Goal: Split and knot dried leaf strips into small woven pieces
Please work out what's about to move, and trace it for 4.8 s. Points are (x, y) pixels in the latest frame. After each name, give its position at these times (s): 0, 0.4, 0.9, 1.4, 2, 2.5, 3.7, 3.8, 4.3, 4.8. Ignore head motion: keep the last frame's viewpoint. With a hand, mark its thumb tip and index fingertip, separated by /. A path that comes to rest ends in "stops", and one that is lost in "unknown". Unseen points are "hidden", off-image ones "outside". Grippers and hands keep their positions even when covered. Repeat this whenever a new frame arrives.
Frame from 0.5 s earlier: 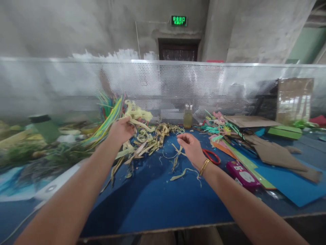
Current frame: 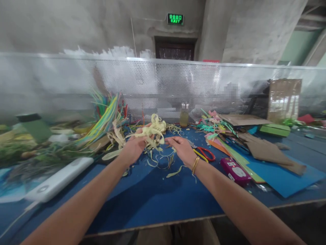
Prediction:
pale green curly husk bunch: (154, 130) (163, 135) (156, 137) (154, 133) (160, 139) (162, 149) (160, 156) (160, 156) (160, 148) (147, 144)
left hand: (149, 137)/(151, 125) (160, 150)/(165, 137) (157, 144)/(155, 138) (150, 142)/(147, 135) (155, 144)/(150, 139) (157, 143)/(162, 143) (164, 151)/(162, 149) (164, 149)/(162, 151) (160, 145)/(158, 147) (150, 138)/(147, 142)
right hand: (168, 139)/(165, 141) (165, 143)/(166, 145) (168, 144)/(167, 137) (174, 138)/(173, 136) (172, 140)/(174, 136) (168, 144)/(166, 143) (179, 131)/(178, 134) (177, 132)/(175, 135) (166, 145)/(167, 145) (175, 137)/(175, 137)

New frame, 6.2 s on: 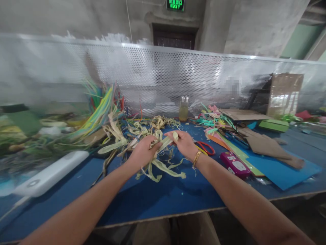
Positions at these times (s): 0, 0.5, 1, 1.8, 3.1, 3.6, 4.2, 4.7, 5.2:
pale green curly husk bunch: (157, 154) (136, 148) (108, 169) stops
tan dried husk bundle: (114, 134) (114, 134) (112, 122) (121, 112) (115, 119) (107, 117) (141, 139) (133, 137) (133, 137)
broad tapered husk leaf: hidden hidden hidden hidden (149, 120) (142, 121) (166, 128) (166, 134) (164, 136)
left hand: (160, 143)/(155, 148) (141, 135)/(135, 133) (117, 129)/(116, 129) (126, 122)/(124, 118) (130, 119)/(134, 121) (119, 118)/(117, 127) (152, 127)/(145, 125) (167, 138)/(162, 139) (160, 138)/(160, 142)
right hand: (169, 135)/(167, 135) (176, 129)/(174, 126) (174, 132)/(171, 130) (146, 125)/(146, 122) (151, 118)/(148, 117) (138, 126)/(139, 129) (163, 127)/(168, 128) (165, 135)/(167, 135) (169, 136)/(166, 137)

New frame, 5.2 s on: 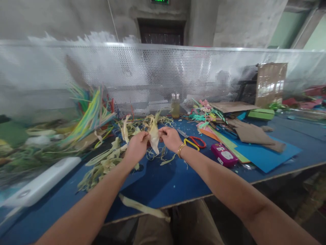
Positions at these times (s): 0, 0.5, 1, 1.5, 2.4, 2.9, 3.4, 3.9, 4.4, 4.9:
red and yellow scissors: (192, 142) (192, 142) (192, 142) (192, 142) (190, 143) (189, 142) (177, 125) (150, 145) (145, 146) (148, 143)
broad tapered husk leaf: (154, 134) (150, 136) (148, 135) (153, 135) (143, 134) (136, 130) (130, 127) (127, 126) (133, 128) (128, 132)
left hand: (150, 137)/(151, 141) (149, 135)/(148, 140) (146, 132)/(146, 133) (146, 132)/(148, 136) (151, 135)/(148, 133) (141, 131)/(137, 130) (133, 128)/(131, 129) (129, 125)/(129, 129) (135, 127)/(137, 129) (137, 127)/(137, 130)
right hand: (159, 134)/(156, 135) (155, 138)/(152, 137) (159, 130)/(161, 130) (157, 133)/(157, 137) (193, 139)/(193, 135) (190, 145)/(190, 139) (172, 131)/(171, 122) (149, 150)/(153, 141) (143, 148)/(149, 145) (147, 143)/(151, 140)

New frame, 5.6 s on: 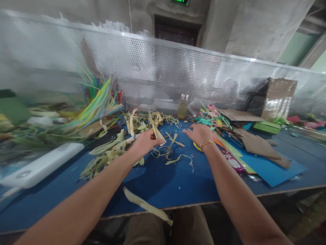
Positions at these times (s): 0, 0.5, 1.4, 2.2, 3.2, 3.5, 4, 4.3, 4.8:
red and yellow scissors: (197, 144) (204, 141) stops
broad tapered husk leaf: (157, 132) (165, 134) (166, 128) (166, 124) (167, 126) (167, 127) (166, 129) stops
left hand: (165, 143)/(161, 139) (167, 144)/(165, 139) (163, 136)/(162, 137) (164, 132)/(164, 132) (165, 134)/(160, 133) (165, 135)/(159, 133) (166, 137)/(160, 131) (166, 134)/(164, 137) (167, 137)/(162, 137)
right hand: (183, 132)/(189, 131) (166, 138)/(170, 139) (170, 134)/(169, 134) (170, 131)/(171, 133) (168, 135)/(172, 135) (168, 136)/(172, 135) (167, 138)/(172, 131) (166, 138)/(171, 131) (163, 136)/(168, 137)

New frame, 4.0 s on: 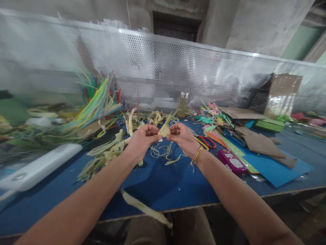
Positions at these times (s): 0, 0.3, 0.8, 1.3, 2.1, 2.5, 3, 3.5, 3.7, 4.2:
left hand: (164, 137)/(159, 131) (165, 134)/(163, 136) (165, 137)/(161, 137) (166, 136)/(162, 137) (166, 138)/(163, 136) (166, 138)/(162, 137) (161, 137)/(156, 134) (162, 134)/(158, 134) (163, 134)/(160, 135) (166, 135)/(163, 135)
right hand: (166, 137)/(171, 130) (165, 138)/(170, 131) (162, 136)/(167, 137) (163, 136)/(167, 136) (165, 139)/(168, 136) (165, 139)/(168, 136) (164, 137)/(163, 135) (164, 136)/(165, 137) (166, 136)/(166, 137) (167, 136)/(168, 137)

